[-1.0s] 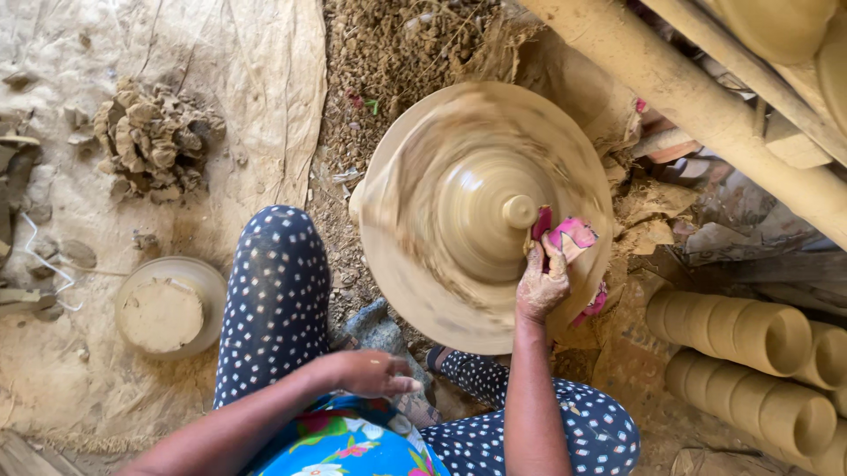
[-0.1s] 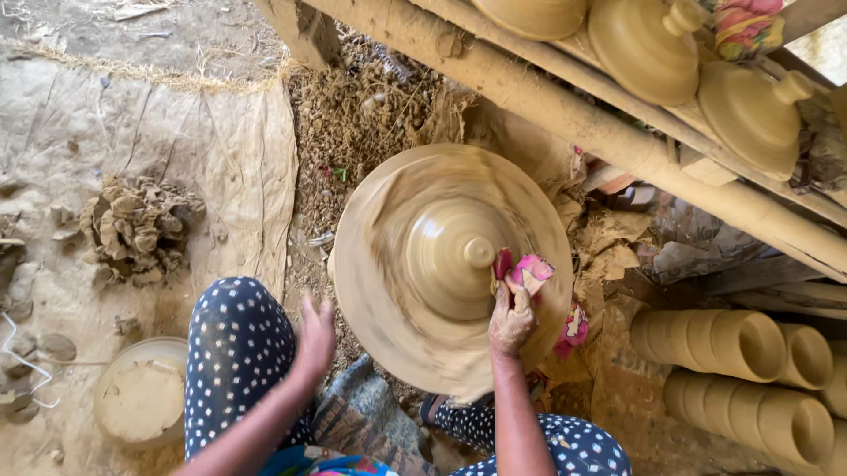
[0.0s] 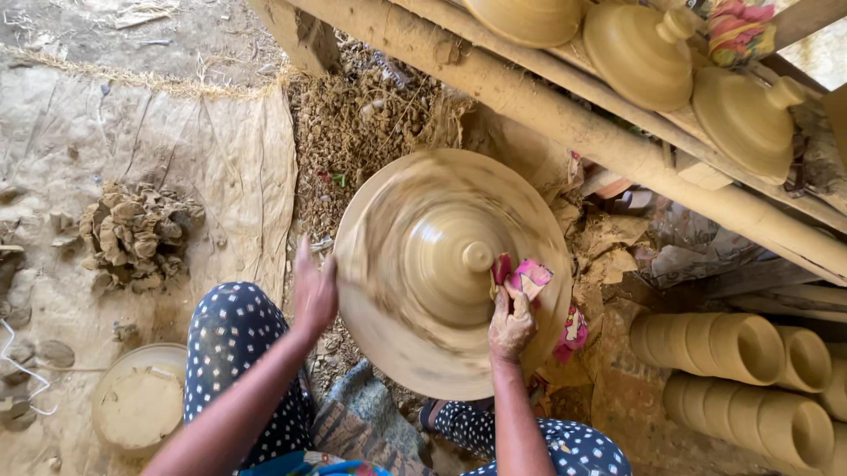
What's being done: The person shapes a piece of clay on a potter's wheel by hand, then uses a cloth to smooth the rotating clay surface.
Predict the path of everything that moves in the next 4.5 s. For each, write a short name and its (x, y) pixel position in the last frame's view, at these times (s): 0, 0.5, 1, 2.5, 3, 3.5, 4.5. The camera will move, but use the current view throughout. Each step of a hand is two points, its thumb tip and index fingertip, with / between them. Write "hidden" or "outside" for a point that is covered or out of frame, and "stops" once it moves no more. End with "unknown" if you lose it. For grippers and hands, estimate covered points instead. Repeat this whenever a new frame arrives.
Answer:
pink clay-stained cloth: (521, 276) (522, 274) (520, 274) (507, 274) (625, 455) outside hidden
left hand: (335, 254)/(306, 240) (378, 338)/(367, 337) (401, 425)/(388, 409) (413, 419)/(394, 393) (398, 416)/(385, 394) (315, 286)/(334, 280) (328, 236)/(335, 216)

